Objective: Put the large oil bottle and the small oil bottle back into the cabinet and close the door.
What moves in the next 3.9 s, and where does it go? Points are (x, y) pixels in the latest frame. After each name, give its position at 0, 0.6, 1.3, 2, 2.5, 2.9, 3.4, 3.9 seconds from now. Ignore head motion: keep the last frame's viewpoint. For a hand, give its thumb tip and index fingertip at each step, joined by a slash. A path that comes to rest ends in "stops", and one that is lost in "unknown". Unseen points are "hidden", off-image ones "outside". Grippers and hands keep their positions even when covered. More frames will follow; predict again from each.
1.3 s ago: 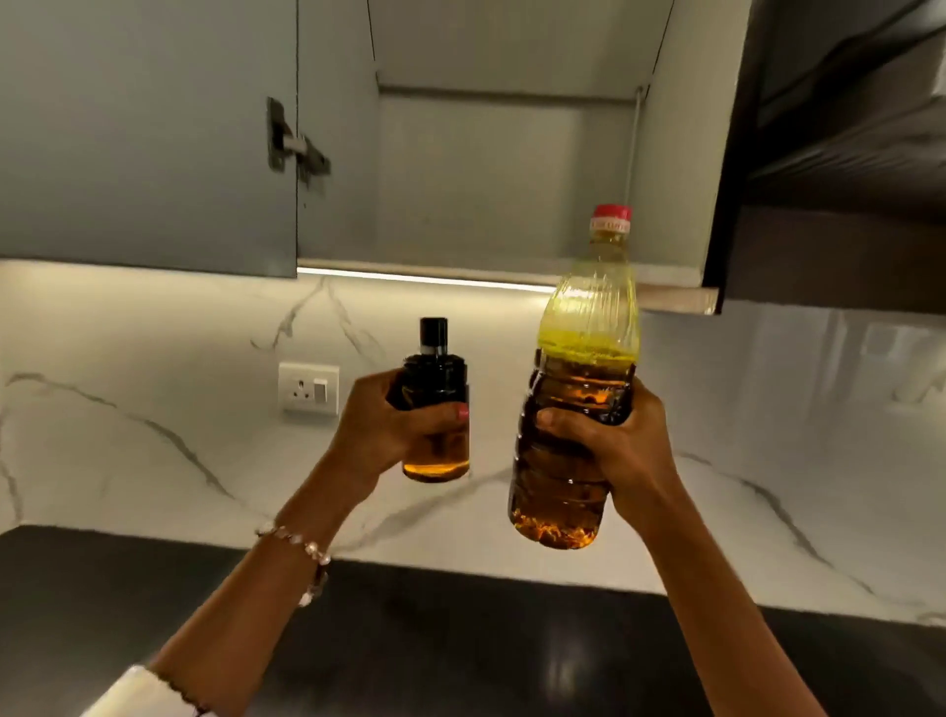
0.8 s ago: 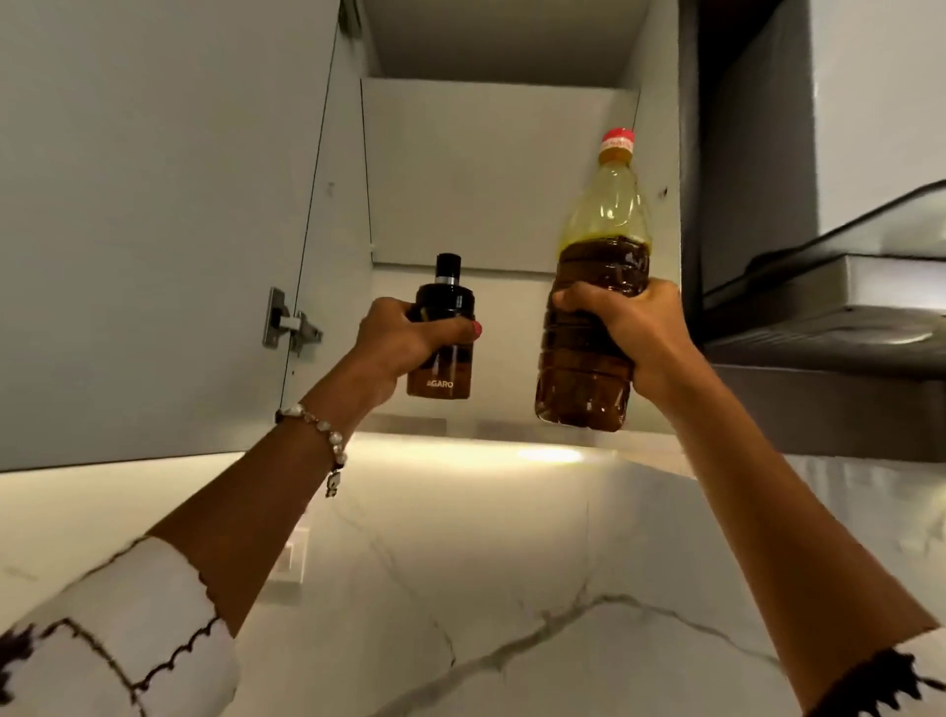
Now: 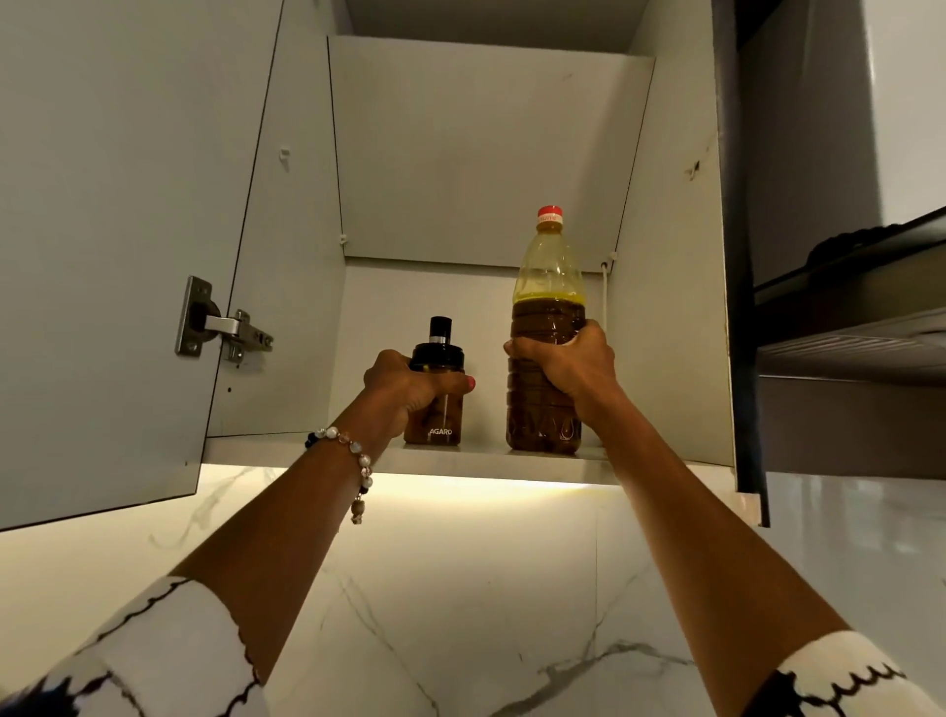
large oil bottle with red cap: (547, 337) (563, 321) (563, 321) (563, 321) hidden hidden hidden hidden
cabinet door: (115, 251) (115, 251) (115, 251) outside outside (542, 132) (498, 243) (481, 262)
left hand: (479, 377)/(434, 373) (429, 371)/(405, 359) unknown
right hand: (504, 343)/(557, 323) (542, 389)/(571, 379) unknown

